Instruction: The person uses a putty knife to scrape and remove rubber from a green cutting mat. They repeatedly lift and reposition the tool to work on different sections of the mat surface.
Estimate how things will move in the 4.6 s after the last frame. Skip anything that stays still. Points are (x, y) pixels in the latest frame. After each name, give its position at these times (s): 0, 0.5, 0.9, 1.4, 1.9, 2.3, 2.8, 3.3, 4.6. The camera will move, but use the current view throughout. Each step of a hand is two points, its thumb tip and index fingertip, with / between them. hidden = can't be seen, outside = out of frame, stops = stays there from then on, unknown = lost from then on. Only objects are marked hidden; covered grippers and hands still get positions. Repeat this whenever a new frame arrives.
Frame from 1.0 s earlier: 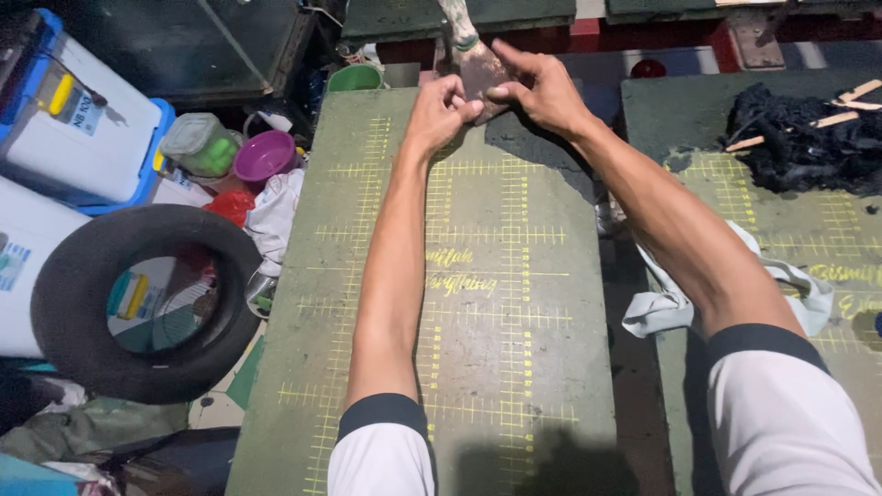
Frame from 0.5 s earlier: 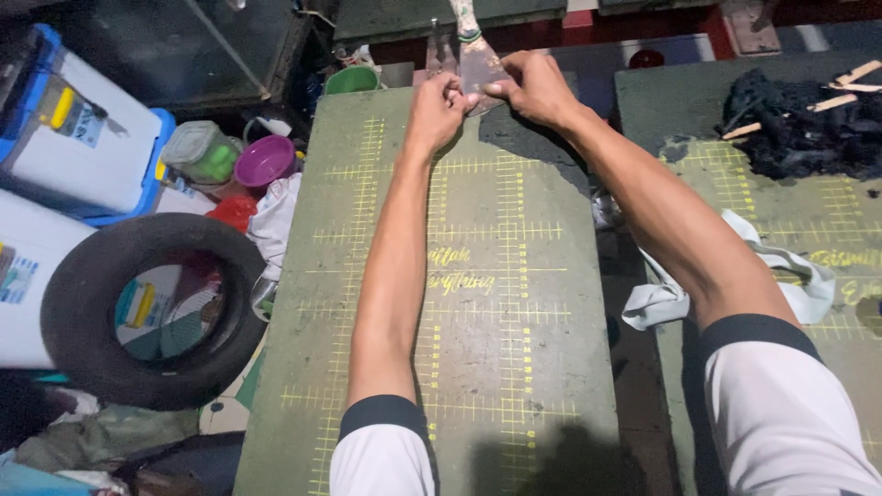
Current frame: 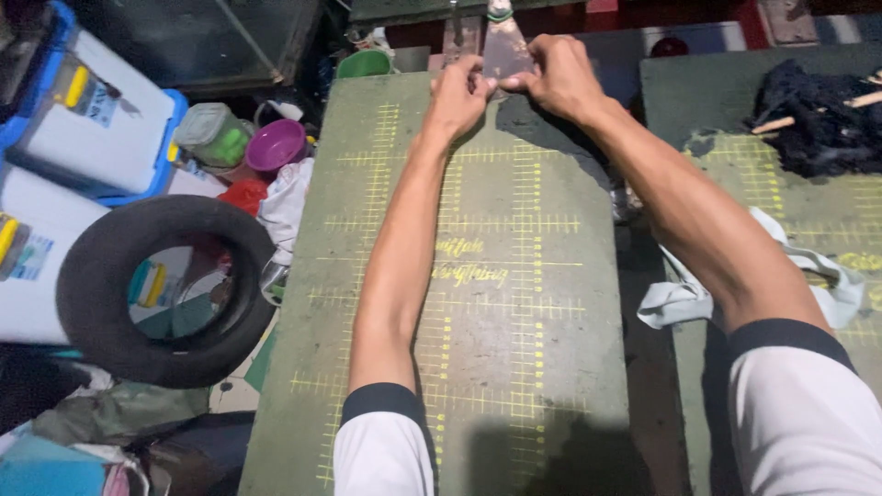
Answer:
left hand: (491, 82)/(491, 67) (504, 82)/(498, 70) (506, 83)/(500, 78) (507, 83)/(504, 67) (504, 82)/(508, 73) (503, 85)/(501, 71) (494, 81)/(495, 64) (501, 90)/(499, 82) (491, 98)/(477, 96)
right hand: (504, 81)/(531, 71) (511, 80)/(516, 50) (519, 80)/(523, 61) (515, 81)/(516, 56) (517, 80)/(514, 52) (513, 82)/(516, 54) (517, 76)/(512, 50) (516, 84)/(512, 62) (512, 82)/(504, 49)

